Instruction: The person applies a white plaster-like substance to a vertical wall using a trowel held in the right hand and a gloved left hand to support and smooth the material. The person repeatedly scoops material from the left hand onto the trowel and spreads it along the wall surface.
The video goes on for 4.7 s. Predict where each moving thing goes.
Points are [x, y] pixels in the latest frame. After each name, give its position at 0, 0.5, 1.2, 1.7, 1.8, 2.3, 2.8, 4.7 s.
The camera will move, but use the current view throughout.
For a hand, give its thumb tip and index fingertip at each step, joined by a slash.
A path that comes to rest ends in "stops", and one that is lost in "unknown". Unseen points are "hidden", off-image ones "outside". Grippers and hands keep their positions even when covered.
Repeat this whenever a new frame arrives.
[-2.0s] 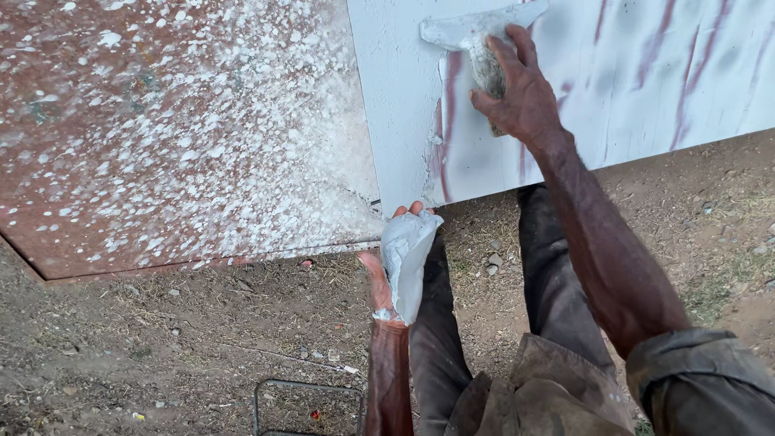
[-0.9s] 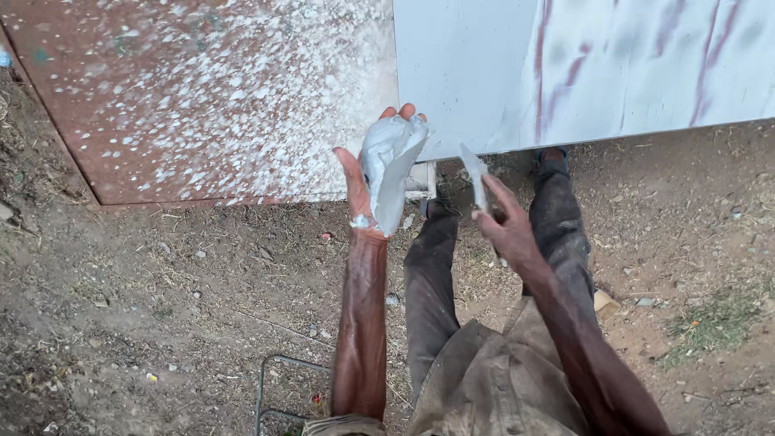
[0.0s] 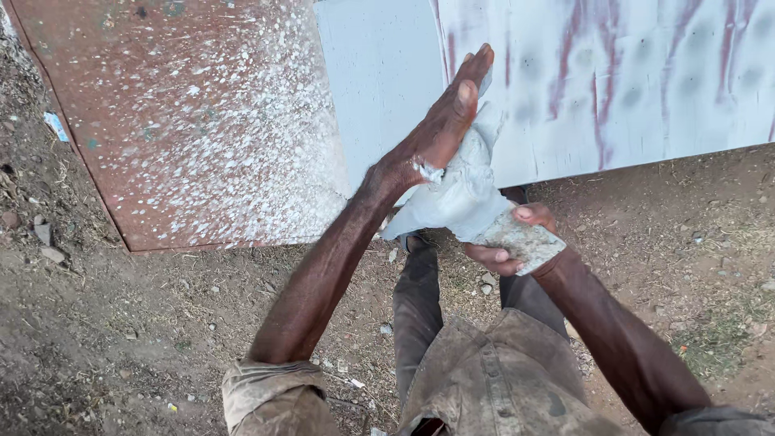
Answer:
wide putty scraper: [482, 212] [524, 183] [493, 167] [494, 169] [504, 160] [445, 180] [487, 155] [476, 63]
left hand: [461, 100]/[478, 57] [439, 93]/[413, 61] [460, 101]/[425, 79] [441, 105]/[412, 88] [396, 97]/[397, 117] [377, 151]/[415, 125] [386, 145]/[429, 118] [389, 226]/[421, 219]
right hand: [528, 213]/[463, 215] [558, 193]/[504, 188] [522, 170]/[478, 156] [523, 175]/[477, 164] [522, 177]/[488, 151] [453, 223]/[446, 175] [517, 165]/[477, 149] [459, 66]/[469, 48]

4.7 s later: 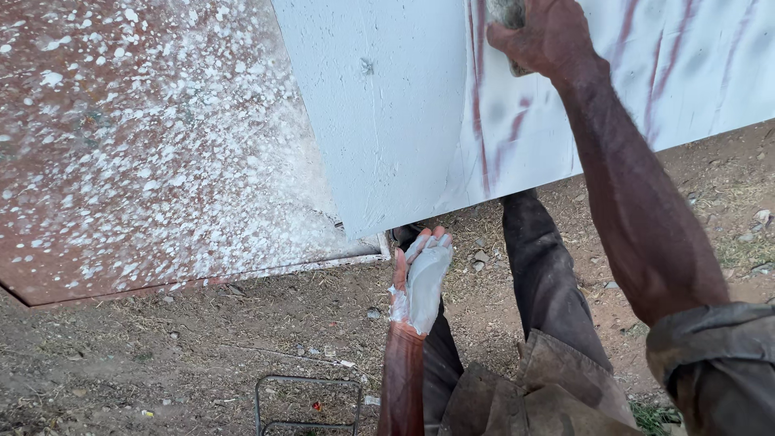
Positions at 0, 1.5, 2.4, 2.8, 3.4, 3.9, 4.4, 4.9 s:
wide putty scraper: [506, 15] [524, 263] outside [562, 30] [517, 172] [455, 256] [482, 231] [510, 188]
left hand: [394, 251]/[428, 232] [448, 194]/[515, 138] [442, 246]/[465, 227] [453, 242]/[474, 224] [403, 272]/[423, 251] [399, 215]/[433, 219] [309, 231]/[364, 166] [294, 225]/[381, 155]
right hand: [481, 20]/outside [545, 270]/[492, 244] outside outside [495, 208]/[527, 169] [463, 297]/[469, 251] [504, 274]/[486, 227] [520, 206]/[491, 175]

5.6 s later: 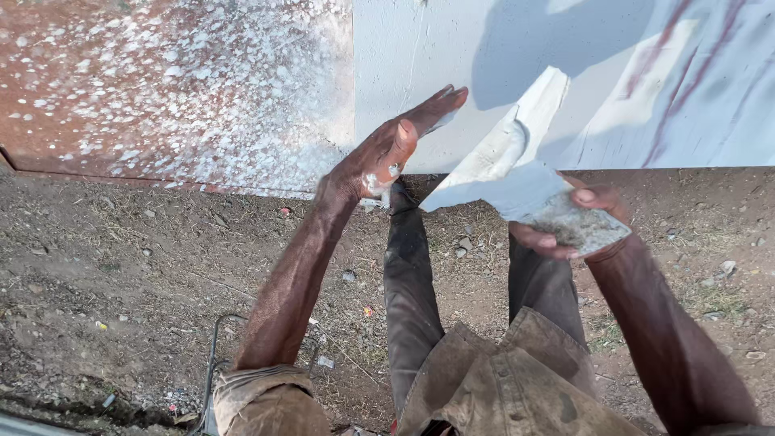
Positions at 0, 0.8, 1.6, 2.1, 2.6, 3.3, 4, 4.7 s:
wide putty scraper: [521, 184] [517, 182] [496, 64] outside outside outside [409, 61] [381, 210]
left hand: [411, 144]/[467, 102] [465, 128]/[436, 71] [371, 161]/[374, 142] [379, 249]/[392, 233] [379, 251]/[400, 234] [374, 252]/[390, 236] [343, 260]/[360, 241] [308, 258]/[329, 236]
right hand: [574, 200]/[502, 183] [562, 177]/[502, 172] [521, 78]/[492, 43] outside outside outside [390, 105]/[418, 54] [372, 240]/[392, 206]

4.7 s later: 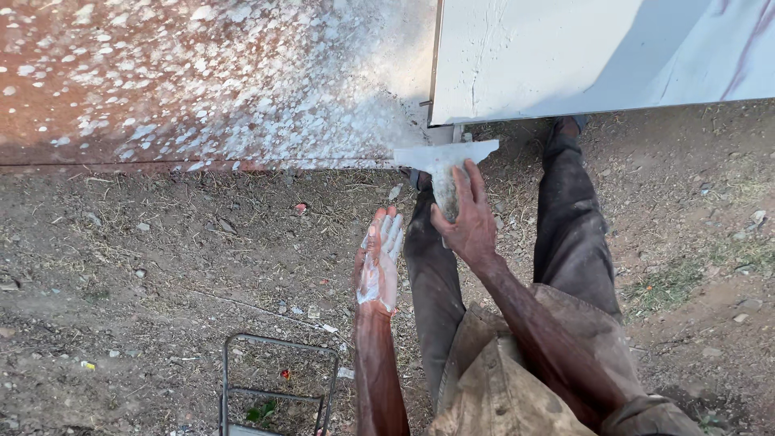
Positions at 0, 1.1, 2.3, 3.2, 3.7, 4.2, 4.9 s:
wide putty scraper: [446, 172] [634, 86] outside outside outside [684, 72] outside
left hand: [370, 235]/[382, 213] [431, 139]/[489, 85] [409, 132]/[440, 81] [459, 153]/[499, 129] [399, 124]/[431, 79] [413, 95]/[470, 51] [446, 211]/[484, 189]
right hand: [436, 209]/[460, 165] [692, 104]/[621, 76] outside outside outside [719, 86]/[670, 78] outside

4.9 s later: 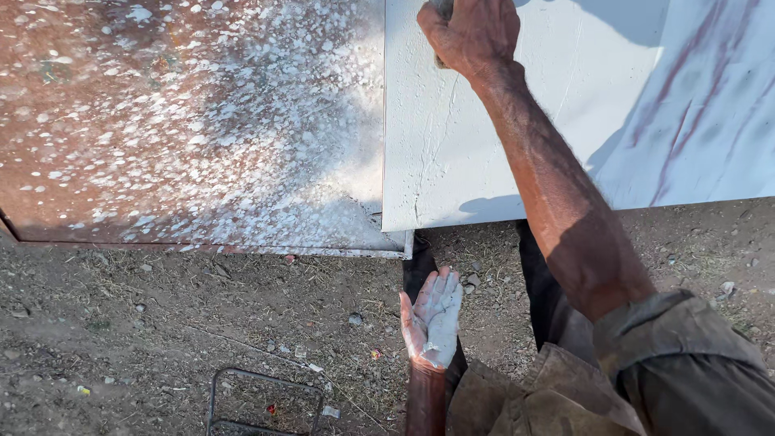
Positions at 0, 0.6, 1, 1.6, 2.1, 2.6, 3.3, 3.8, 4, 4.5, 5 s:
wide putty scraper: [442, 10] [451, 36] [456, 54] [433, 267] [521, 273] [589, 226] [705, 183] [677, 133] [668, 118] [651, 87] [544, 218]
left hand: [399, 294]/[436, 272] [399, 295]/[437, 272] [403, 294]/[437, 277] [410, 256]/[424, 240] [448, 221]/[499, 191] [437, 202]/[508, 145] [536, 189]/[543, 180] [509, 252]/[527, 244] [516, 253]/[533, 246] [512, 248]/[527, 238] [441, 264]/[449, 255]

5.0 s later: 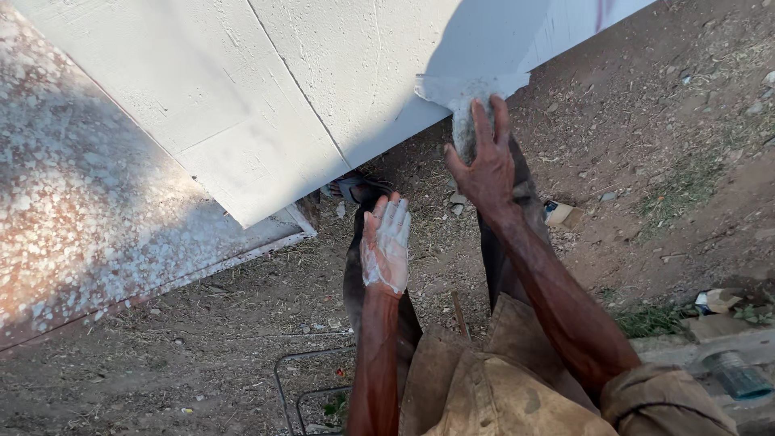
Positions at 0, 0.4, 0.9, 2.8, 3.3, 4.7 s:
wide putty scraper: [472, 107] [404, 200] [406, 132] hidden [397, 199] [557, 237]
left hand: [365, 217]/[385, 197] [362, 125]/[421, 113] [161, 195]/[209, 100] [332, 254]/[369, 221] [317, 255]/[343, 219] [379, 88]/[477, 39]
right hand: [447, 150]/[480, 100] [425, 247]/[411, 192] [423, 179]/[409, 114] unknown

